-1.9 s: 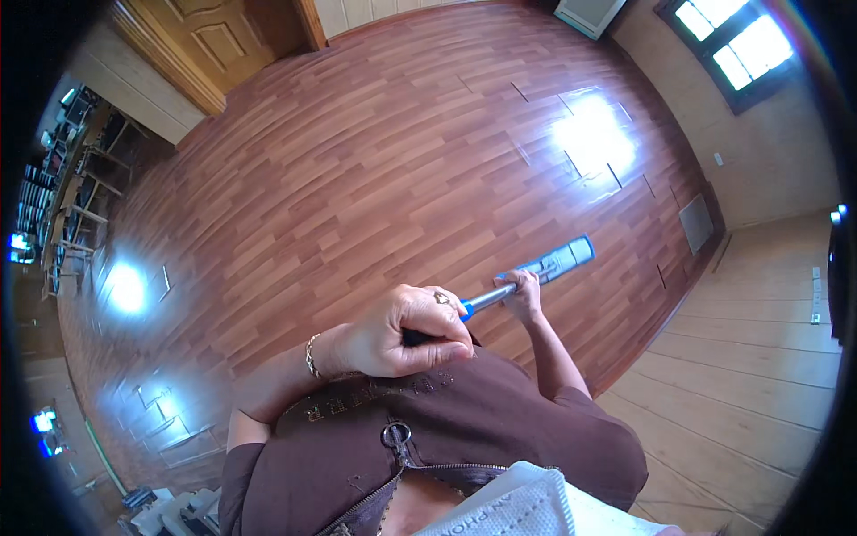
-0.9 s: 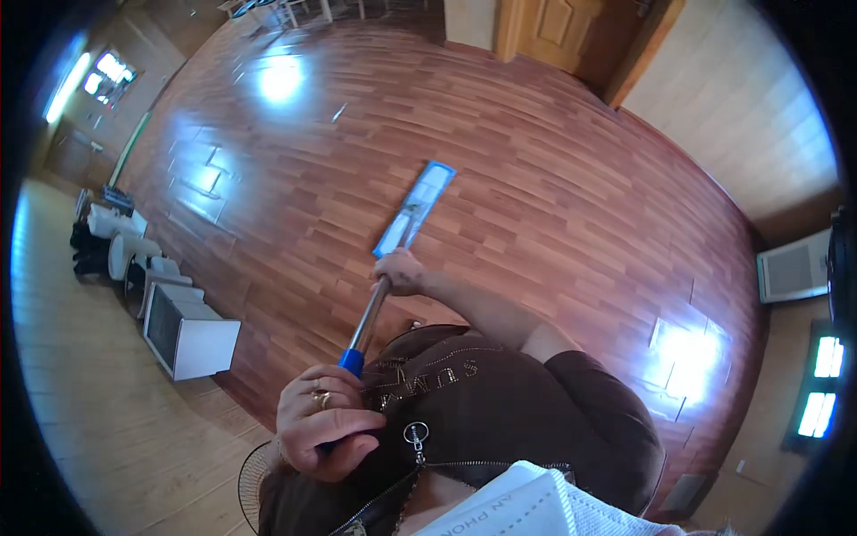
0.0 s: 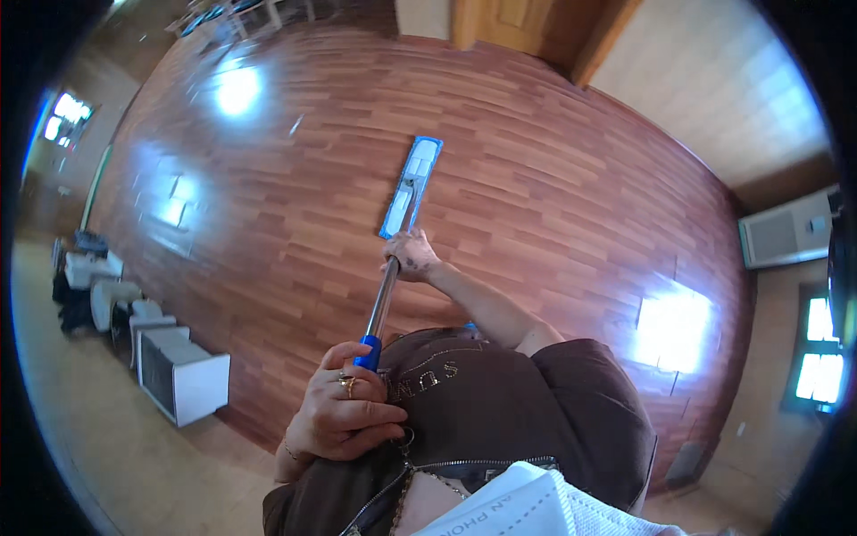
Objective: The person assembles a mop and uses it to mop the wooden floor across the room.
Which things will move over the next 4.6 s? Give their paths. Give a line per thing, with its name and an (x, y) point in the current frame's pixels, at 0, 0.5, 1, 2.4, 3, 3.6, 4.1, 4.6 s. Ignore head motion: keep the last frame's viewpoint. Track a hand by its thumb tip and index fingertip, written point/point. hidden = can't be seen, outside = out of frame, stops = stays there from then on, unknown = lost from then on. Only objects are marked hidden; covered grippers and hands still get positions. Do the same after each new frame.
blue flat mop with metal handle: (406, 214) (620, 225) (650, 265) (339, 169) (267, 171) (289, 178) (385, 162) (495, 184)
left hand: (404, 431)/(405, 416) (614, 301)/(611, 304) (672, 296)/(664, 295) (492, 151)/(477, 136) (340, 168)/(319, 162) (342, 195)/(341, 193) (458, 184)/(454, 186) (570, 252)/(560, 242)
right hand: (385, 271)/(392, 263) (572, 245)/(580, 245) (574, 223)/(569, 219) (493, 141)/(467, 120) (314, 170)/(306, 155) (349, 217)/(349, 210) (540, 214)/(526, 196) (700, 310)/(684, 287)

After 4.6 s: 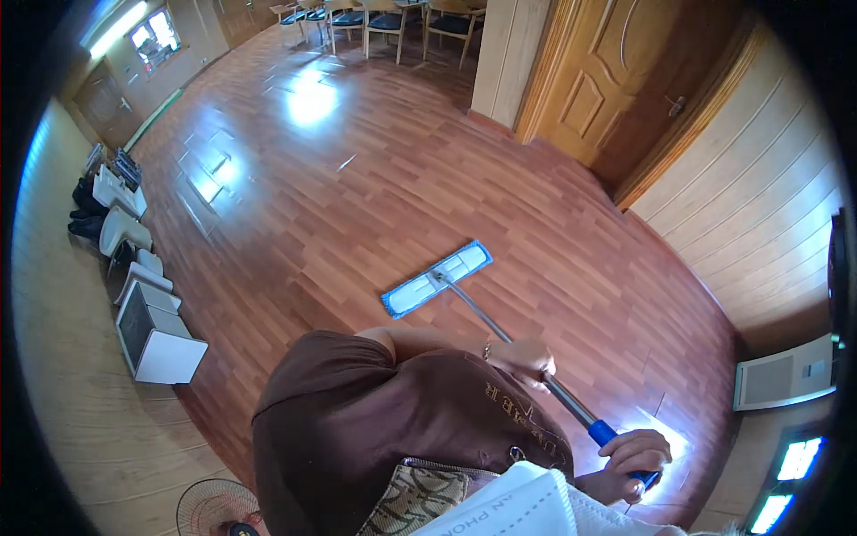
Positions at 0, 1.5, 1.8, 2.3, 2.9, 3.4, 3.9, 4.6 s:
blue flat mop with metal handle: (485, 316) (465, 176) (530, 242) (591, 407) (623, 391) (594, 253) (476, 162) (513, 188)
left hand: (539, 389)/(533, 378) (475, 242)/(470, 238) (518, 317)/(517, 313) (520, 463)/(524, 460) (564, 430)/(574, 431) (577, 326)/(575, 311) (493, 224)/(479, 217) (518, 249)/(507, 238)
right hand: (622, 492)/(619, 465) (503, 245)/(506, 245) (548, 354)/(556, 343) (521, 507)/(519, 501) (562, 444)/(565, 443) (581, 346)/(587, 335) (506, 228)/(511, 221) (570, 257)/(571, 257)

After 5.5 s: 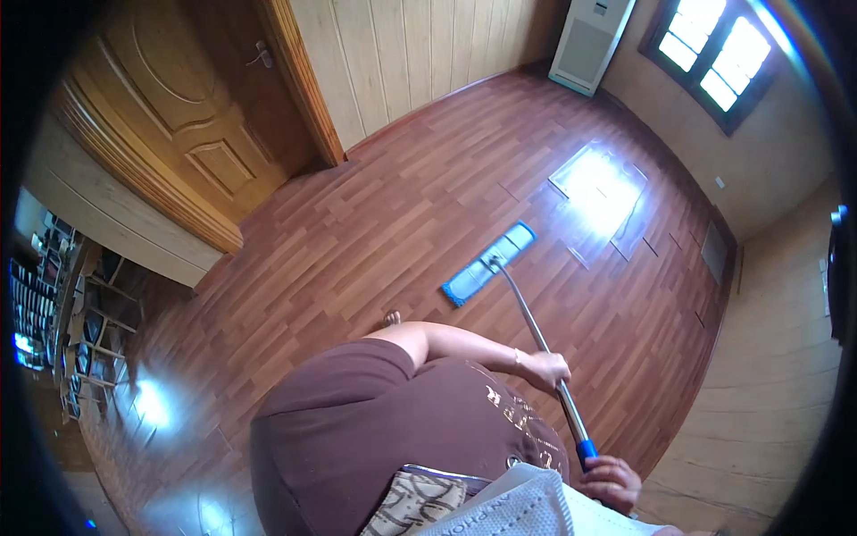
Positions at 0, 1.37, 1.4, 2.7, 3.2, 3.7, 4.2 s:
blue flat mop with metal handle: (530, 322) (371, 146) (366, 149) (253, 310) (329, 294) (341, 291) (279, 230)
left hand: (554, 396)/(553, 385) (429, 183)/(421, 182) (425, 183)/(417, 183) (327, 300)/(320, 311) (419, 338)/(412, 332) (425, 357)/(424, 350) (351, 269)/(349, 263)
right hand: (578, 506)/(583, 487) (413, 181)/(409, 178) (408, 182)/(405, 179) (347, 309)/(349, 309) (429, 420)/(434, 402) (425, 467)/(430, 451) (301, 277)/(313, 290)

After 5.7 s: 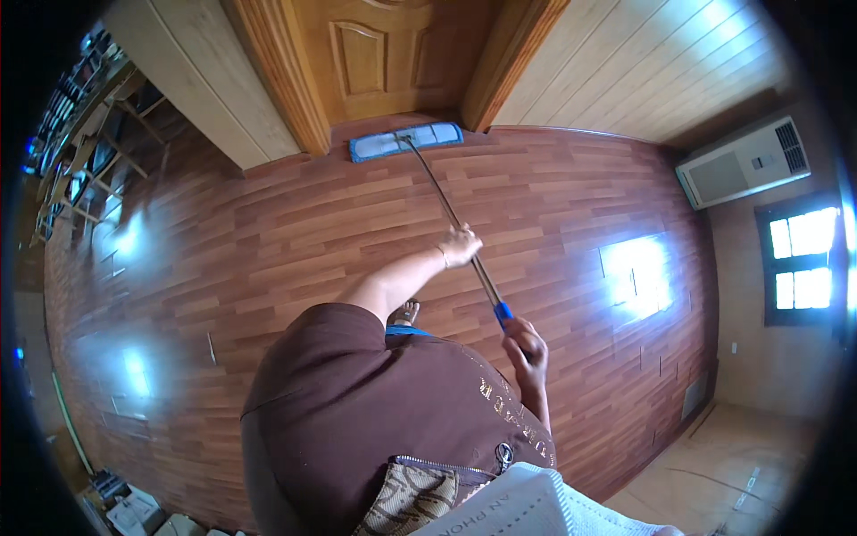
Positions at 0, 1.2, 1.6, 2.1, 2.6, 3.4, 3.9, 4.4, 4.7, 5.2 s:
blue flat mop with metal handle: (446, 204) (406, 318) (301, 277) (206, 273) (184, 308) (264, 402) (279, 377) (295, 318) (259, 398) (250, 301)
left hand: (469, 250)/(466, 249) (478, 331)/(467, 328) (392, 278)/(377, 284) (275, 265)/(267, 277) (236, 298)/(230, 304) (328, 358)/(319, 360) (341, 330)/(334, 344) (375, 299)/(355, 314) (338, 346)/(329, 303) (151, 471)/(137, 451)
right hand: (504, 344)/(507, 343) (581, 432)/(578, 419) (460, 372)/(459, 369) (276, 342)/(274, 344) (251, 358)/(249, 353) (391, 387)/(383, 384) (432, 413)/(418, 424) (410, 483)/(398, 495) (303, 478)/(288, 469) (236, 352)/(234, 343)

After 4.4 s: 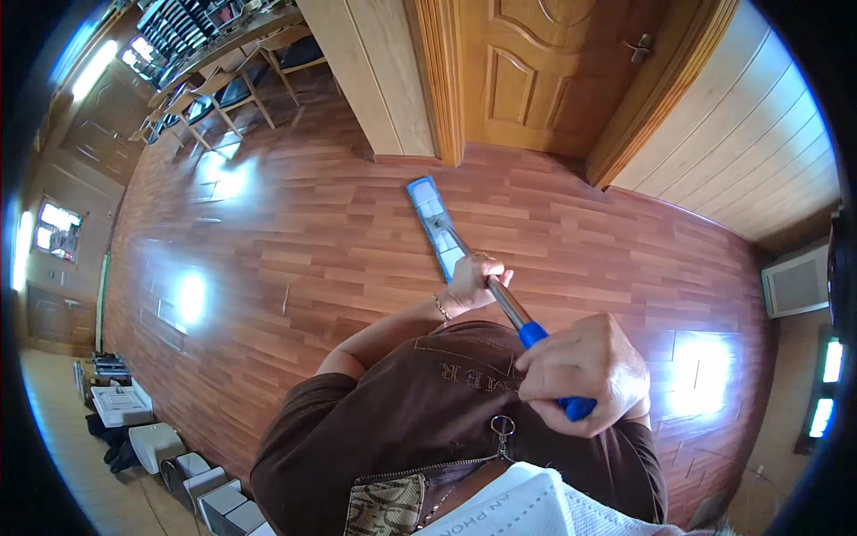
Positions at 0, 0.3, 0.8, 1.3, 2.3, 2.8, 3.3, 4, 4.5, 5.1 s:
blue flat mop with metal handle: (461, 245) (443, 263) (407, 229) (467, 224) (692, 285) (656, 295) (492, 343) (567, 380) (689, 387) (710, 425)
left hand: (509, 275)/(487, 281) (474, 294)/(481, 254) (220, 322)/(215, 299) (263, 269)/(276, 248) (660, 330)/(668, 318) (575, 345)/(580, 334) (302, 477)/(287, 456) outside/(333, 535) (654, 453)/(661, 451) (678, 476)/(683, 471)
right hand: (541, 392)/(534, 394) (432, 366)/(432, 342) (353, 280)/(356, 271) (402, 260)/(405, 257) (656, 295)/(656, 290) (601, 305)/(600, 303) (404, 390)/(406, 376) (468, 399)/(472, 391) (625, 376)/(628, 370) (670, 411)/(676, 414)

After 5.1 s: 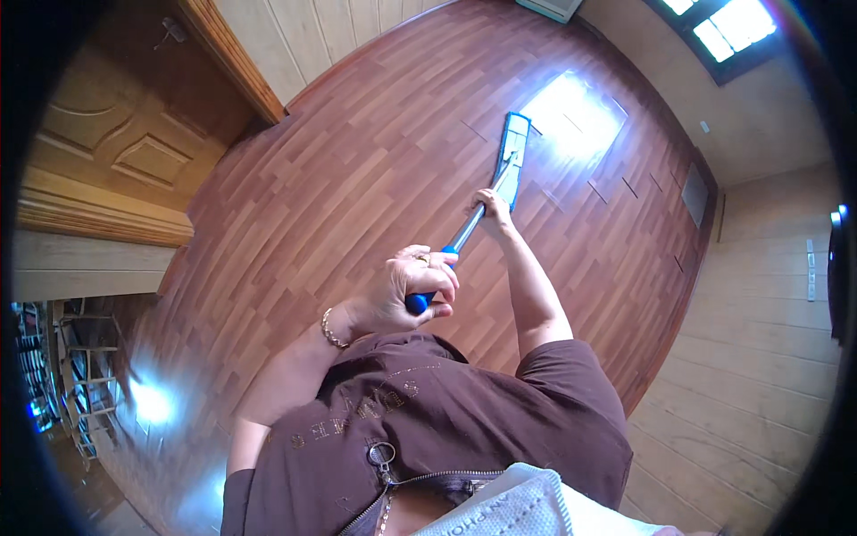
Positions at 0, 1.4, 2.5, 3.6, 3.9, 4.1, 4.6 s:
blue flat mop with metal handle: (498, 184) (245, 439) (235, 456) (211, 483) (215, 494) (226, 500) (260, 491)
left hand: (447, 317)/(444, 304) outside (307, 405)/(292, 398) (236, 418)/(235, 426) (236, 445)/(237, 455) (247, 453)/(247, 463) (293, 436)/(293, 443)
right hand: (466, 211)/(476, 206) (284, 412)/(281, 404) outside (225, 531)/(221, 521) (241, 511)/(231, 519) (255, 507)/(247, 514) (324, 503)/(316, 512)

